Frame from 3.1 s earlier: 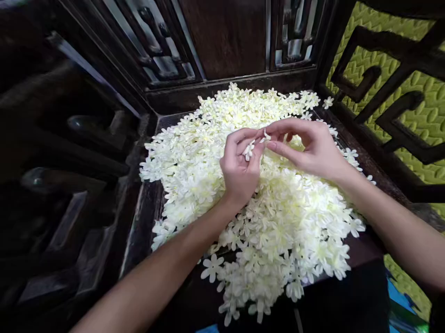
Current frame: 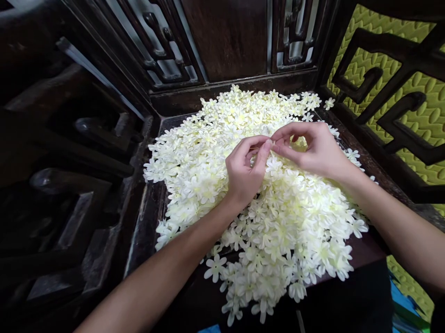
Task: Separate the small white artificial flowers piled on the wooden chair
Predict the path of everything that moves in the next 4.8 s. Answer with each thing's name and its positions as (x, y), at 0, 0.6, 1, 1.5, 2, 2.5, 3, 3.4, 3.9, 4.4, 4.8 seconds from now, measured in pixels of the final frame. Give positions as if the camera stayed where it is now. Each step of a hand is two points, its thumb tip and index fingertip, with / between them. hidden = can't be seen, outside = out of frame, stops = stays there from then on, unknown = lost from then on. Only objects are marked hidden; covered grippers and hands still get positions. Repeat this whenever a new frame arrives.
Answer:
small white artificial flower: (272, 142) (273, 140) (273, 139) (271, 142) (275, 140) (279, 129) (270, 137) (272, 141) (274, 143) stops
left hand: (271, 147)/(272, 140) (270, 149)/(271, 140) (269, 149)/(270, 139) (275, 151)/(270, 141) (275, 154)/(278, 140) (267, 147)/(265, 140) (272, 151)/(267, 136) (271, 148)/(273, 141) (271, 150)/(272, 141) (269, 148)/(267, 144) (267, 145)/(265, 146)
right hand: (274, 149)/(270, 145) (277, 141)/(276, 140) (277, 141)/(275, 142) (275, 145)/(273, 150) (278, 144)/(274, 148) (283, 126)/(285, 130) (273, 144)/(271, 146) (273, 145)/(271, 147) (275, 140)/(274, 148) (273, 145)/(273, 150) (273, 140)/(278, 149)

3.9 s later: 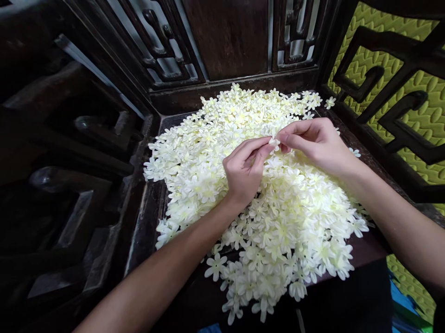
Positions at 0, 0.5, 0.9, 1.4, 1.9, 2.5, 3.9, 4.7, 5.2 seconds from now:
small white artificial flower: (275, 142) (273, 143) (275, 143) (276, 143) (283, 135) (281, 140) (280, 141) (271, 144) (273, 145)
left hand: (272, 149)/(272, 140) (270, 147)/(268, 143) (267, 144)/(265, 145) (266, 144)/(267, 147) (274, 149)/(263, 138) (266, 144)/(264, 140) (273, 149)/(271, 144) (276, 151)/(272, 137) (274, 150)/(269, 153)
right hand: (276, 139)/(275, 147) (274, 144)/(274, 149) (274, 139)/(279, 148) (275, 137)/(285, 152) (285, 123)/(289, 141) (283, 127)/(287, 145) (281, 129)/(286, 146) (273, 142)/(276, 151) (275, 140)/(277, 153)

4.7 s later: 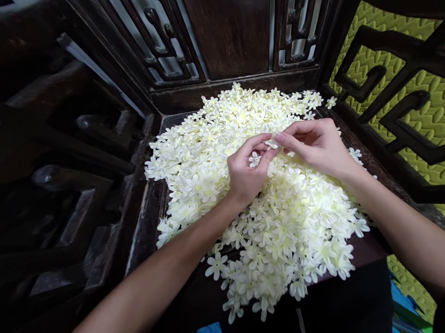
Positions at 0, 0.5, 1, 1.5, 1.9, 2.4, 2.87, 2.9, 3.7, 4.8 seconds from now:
small white artificial flower: (272, 143) (274, 144) (271, 151) (266, 153) (271, 144) (266, 148) (267, 140) (267, 140) (274, 142) (292, 122)
left hand: (277, 151)/(273, 137) (275, 149)/(270, 152) (269, 147)/(267, 162) (268, 145)/(256, 170) (274, 148)/(268, 163) (268, 146)/(267, 169) (271, 145)/(270, 164) (270, 145)/(270, 164) (273, 145)/(274, 156) (269, 150)/(266, 152)
right hand: (274, 141)/(277, 151) (276, 139)/(278, 152) (272, 150)/(271, 152) (273, 160)/(268, 145) (278, 141)/(275, 132) (274, 161)/(267, 141) (275, 148)/(270, 136) (274, 150)/(269, 137) (278, 143)/(274, 133) (300, 125)/(292, 124)

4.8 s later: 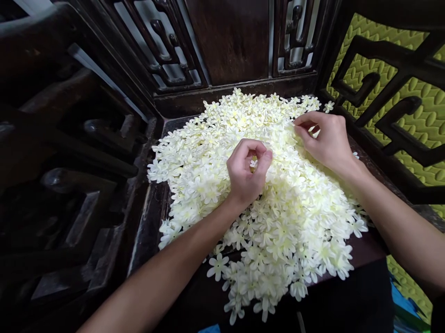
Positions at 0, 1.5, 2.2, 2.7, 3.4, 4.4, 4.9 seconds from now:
small white artificial flower: hidden hidden hidden hidden hidden (272, 136) (266, 144)
left hand: (269, 152)/(266, 155) (275, 159)/(271, 159) (273, 155)/(268, 156) (270, 152)/(264, 152) (274, 153)/(263, 152) (271, 150)/(268, 150) (268, 151)/(268, 164)
right hand: (299, 129)/(291, 128) (245, 127)/(232, 122) (281, 109)/(284, 106) (304, 101)/(298, 104) unknown

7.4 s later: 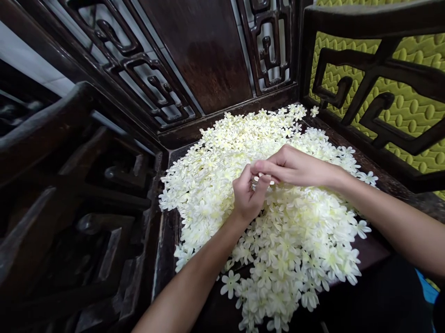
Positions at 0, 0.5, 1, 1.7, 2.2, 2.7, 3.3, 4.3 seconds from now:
small white artificial flower: (264, 178) (256, 173) (255, 174) (268, 158) hidden hidden hidden hidden
left hand: (264, 177)/(266, 179) (248, 159)/(254, 176) (247, 159)/(252, 177) (259, 163)/(264, 176) (270, 167)/(269, 183) (271, 168)/(268, 183) (273, 168)/(269, 185) (270, 171)/(268, 183)
right hand: (256, 169)/(281, 186) (259, 175)/(260, 182) (260, 181)/(258, 180) (268, 155)/(270, 159) (303, 126)/(299, 117) unknown

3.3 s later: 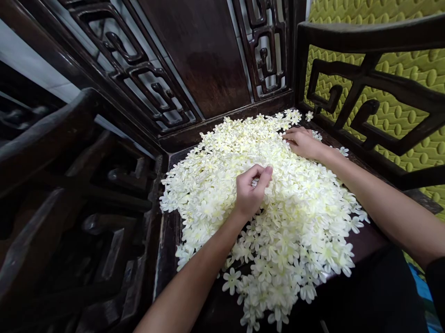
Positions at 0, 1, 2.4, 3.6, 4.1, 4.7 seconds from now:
small white artificial flower: (254, 182) (254, 182) hidden (259, 192) (259, 190) (257, 188)
small white artificial flower: hidden (260, 168) (260, 171) (268, 177) (266, 176) (265, 174)
left hand: (272, 168)/(268, 185) (269, 171)/(267, 183) (269, 170)/(263, 178) (272, 180)/(263, 193) (271, 178)/(260, 194) (272, 175)/(262, 191)
right hand: (286, 142)/(281, 143) (258, 169)/(262, 169) (255, 171)/(270, 175) (262, 155)/(274, 172) (273, 139)/(285, 157) (351, 293)/(346, 292)

